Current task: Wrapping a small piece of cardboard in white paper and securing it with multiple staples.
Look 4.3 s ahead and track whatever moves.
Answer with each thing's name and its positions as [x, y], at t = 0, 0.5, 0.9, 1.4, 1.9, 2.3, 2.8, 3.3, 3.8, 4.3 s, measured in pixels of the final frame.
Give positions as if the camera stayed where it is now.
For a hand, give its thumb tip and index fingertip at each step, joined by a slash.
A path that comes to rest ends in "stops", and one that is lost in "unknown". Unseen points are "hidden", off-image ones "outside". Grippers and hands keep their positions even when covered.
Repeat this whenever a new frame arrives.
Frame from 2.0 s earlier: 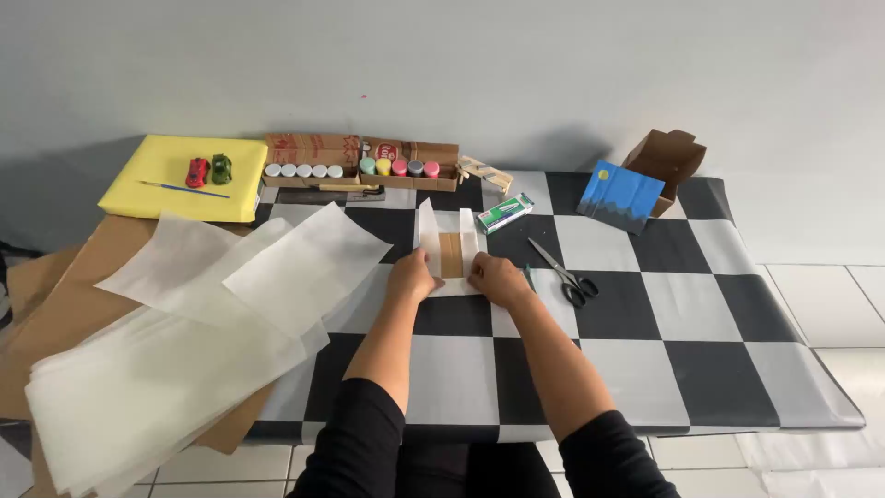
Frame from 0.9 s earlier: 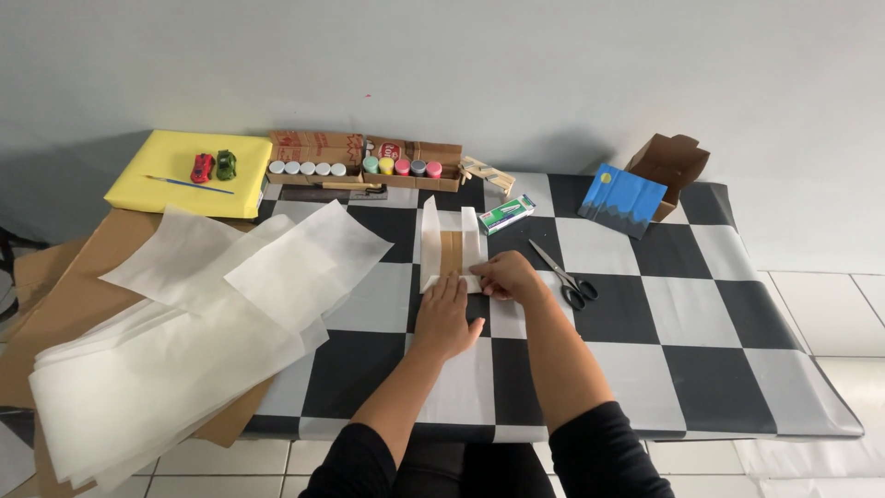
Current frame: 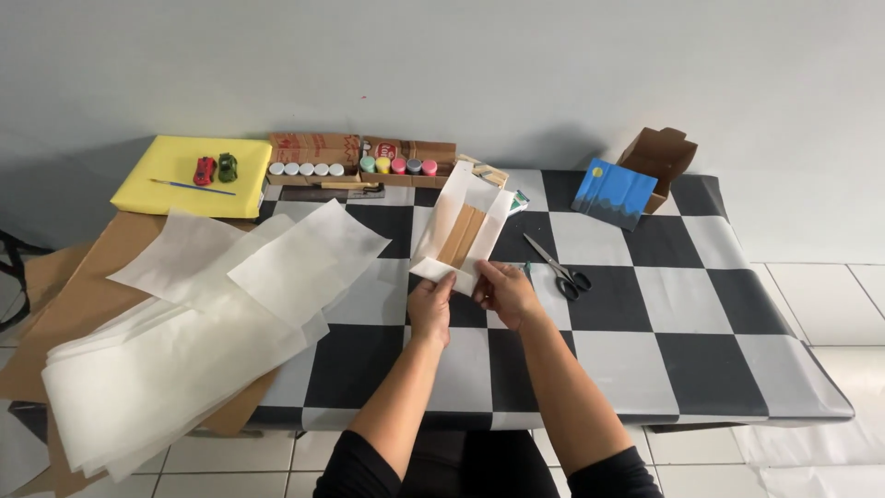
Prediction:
cardboard piece wrapped in white paper: [462, 232] [465, 244] [462, 240] [460, 231] [464, 238] [465, 243] [472, 250] [476, 251] [481, 250] [486, 253]
small green and silver stapler: [527, 271] [522, 275] [518, 277] [489, 281] [493, 299] [492, 302] [489, 302] [490, 305] [495, 303] [498, 305]
left hand: [458, 271]/[453, 273] [460, 282]/[456, 291] [458, 276]/[453, 283] [459, 267]/[448, 268] [461, 276]/[446, 279] [464, 277]/[450, 280] [464, 285]/[458, 285] [470, 285]/[460, 285] stops
right hand: [477, 264]/[472, 273] [496, 265]/[502, 268] [518, 287]/[528, 271] [488, 292]/[491, 266] [495, 288]/[486, 295] [490, 290]/[483, 297] [485, 284]/[480, 295] [483, 283]/[480, 296] [490, 278]/[484, 294] [493, 283]/[490, 296]

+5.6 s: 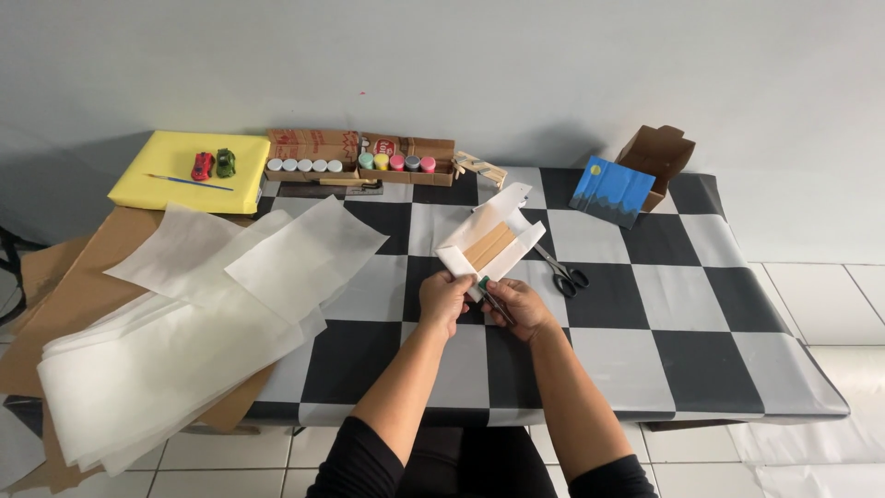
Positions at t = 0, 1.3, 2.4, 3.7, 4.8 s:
cardboard piece wrapped in white paper: [488, 245] [491, 241] [472, 265] [456, 247] [446, 236]
small green and silver stapler: [494, 300] [493, 299] [504, 272] [520, 278] [494, 294]
left hand: [476, 279]/[468, 280] [485, 279]/[474, 274] [454, 306]/[457, 301] [455, 291]/[444, 279] [466, 276]/[444, 262]
right hand: [486, 280]/[491, 293] [479, 283]/[481, 291] [490, 297]/[500, 284] [502, 284]/[518, 282] [484, 300]/[483, 288]

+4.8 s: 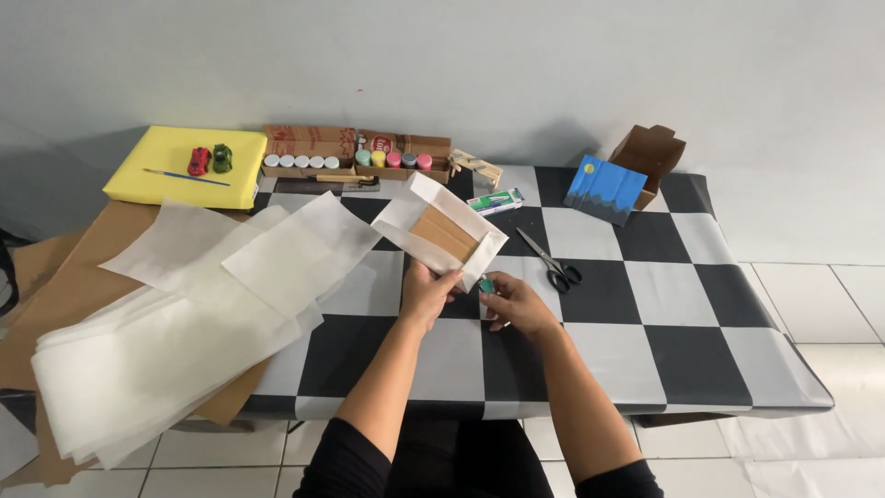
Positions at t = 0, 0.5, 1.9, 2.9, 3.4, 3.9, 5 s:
cardboard piece wrapped in white paper: [441, 232] [451, 236] [460, 240] [463, 241] [447, 246] [447, 281] [453, 296]
small green and silver stapler: [488, 290] [486, 294] [486, 295] [483, 295] [506, 277] [514, 273] [522, 279]
left hand: [461, 272]/[440, 258] [466, 270]/[456, 273] [464, 268]/[459, 278] [466, 272]/[458, 282] [460, 266]/[462, 283] [423, 273]/[433, 267] [453, 315]/[446, 318]
right hand: [479, 297]/[478, 285] [481, 278]/[478, 292] [483, 278]/[484, 290] [474, 278]/[482, 291] [479, 276]/[495, 278] [520, 285]/[520, 260] [477, 319]/[476, 311]

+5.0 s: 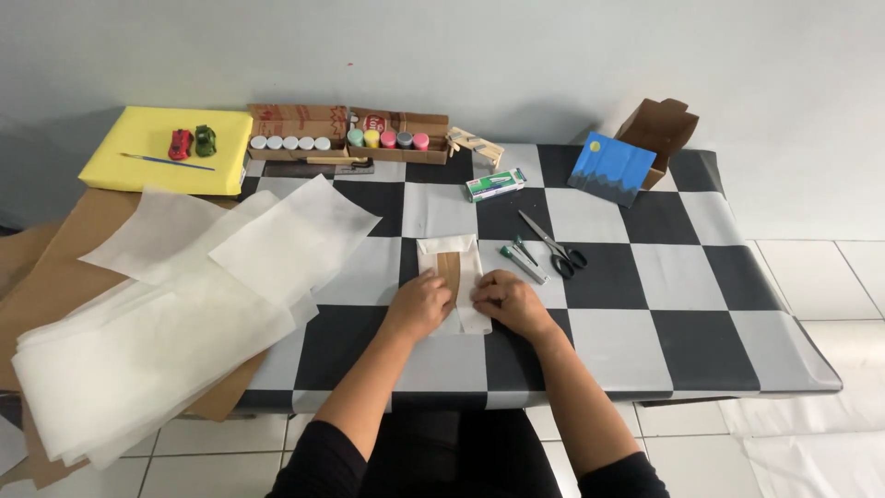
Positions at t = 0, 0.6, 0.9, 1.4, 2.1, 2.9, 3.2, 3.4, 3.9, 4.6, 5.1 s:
left hand: [451, 302]/[444, 305] [452, 304]/[461, 292] [453, 301]/[460, 296] [447, 298]/[456, 296] [451, 298]/[457, 297] stops
right hand: [477, 306]/[476, 298] [479, 304]/[476, 295] [476, 309]/[475, 297] [472, 329]/[470, 313] [443, 369]/[464, 331] [423, 393]/[443, 330] [435, 391]/[455, 331] [434, 384]/[454, 326] [444, 383]/[465, 340] [431, 391]/[451, 336] [427, 391]/[445, 331]

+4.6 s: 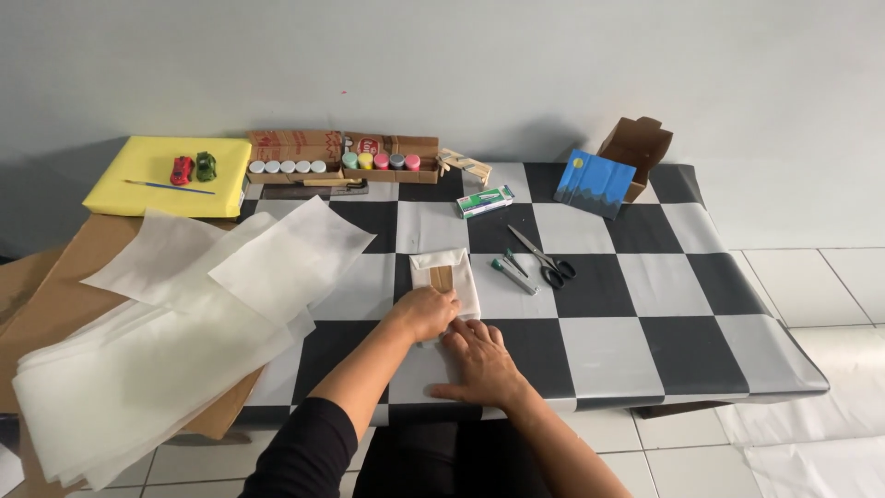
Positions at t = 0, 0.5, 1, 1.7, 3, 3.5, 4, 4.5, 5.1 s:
left hand: [448, 311]/[447, 315] [447, 311]/[448, 313] [445, 312]/[448, 312] [432, 303]/[466, 289] [426, 314]/[422, 326] [423, 308]/[421, 322] [437, 317]/[429, 324] [429, 312]/[422, 320] [434, 318]/[422, 324]
right hand: [427, 399]/[446, 344] [423, 399]/[440, 340] [444, 389]/[457, 341] [470, 327]/[462, 319] [448, 317]/[453, 310] [445, 317]/[444, 310] [457, 319]/[450, 306] stops

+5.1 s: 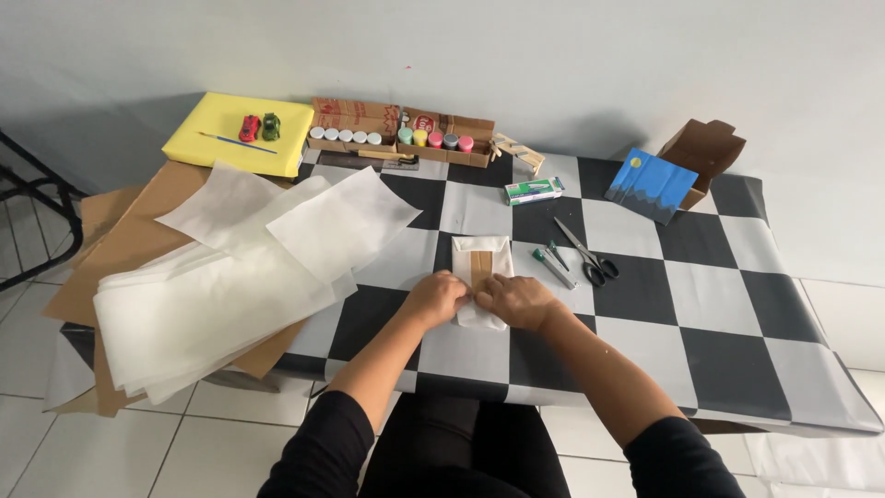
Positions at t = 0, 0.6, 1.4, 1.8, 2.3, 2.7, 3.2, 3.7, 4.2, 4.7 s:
cardboard piece wrapped in white paper: [483, 281] [483, 281] [485, 279] [489, 256] [500, 252] [498, 288] [500, 240] [507, 231] [504, 231] [504, 247]
left hand: [470, 300]/[457, 305] [453, 302]/[462, 304] [461, 274]/[444, 257] [482, 279]/[480, 272] [479, 252]/[473, 238] [508, 266]/[500, 252] [489, 254]/[493, 240] [490, 253]/[498, 240] [488, 245]/[497, 246] [479, 264]/[492, 264]
right hand: [489, 299]/[489, 297] [487, 331]/[482, 294] [483, 334]/[489, 293] [496, 308]/[503, 271] [525, 259]/[523, 256] [515, 267]/[514, 268] [502, 250]/[501, 246] [504, 249]/[503, 253] [490, 255]/[494, 247] [485, 266]/[488, 265]

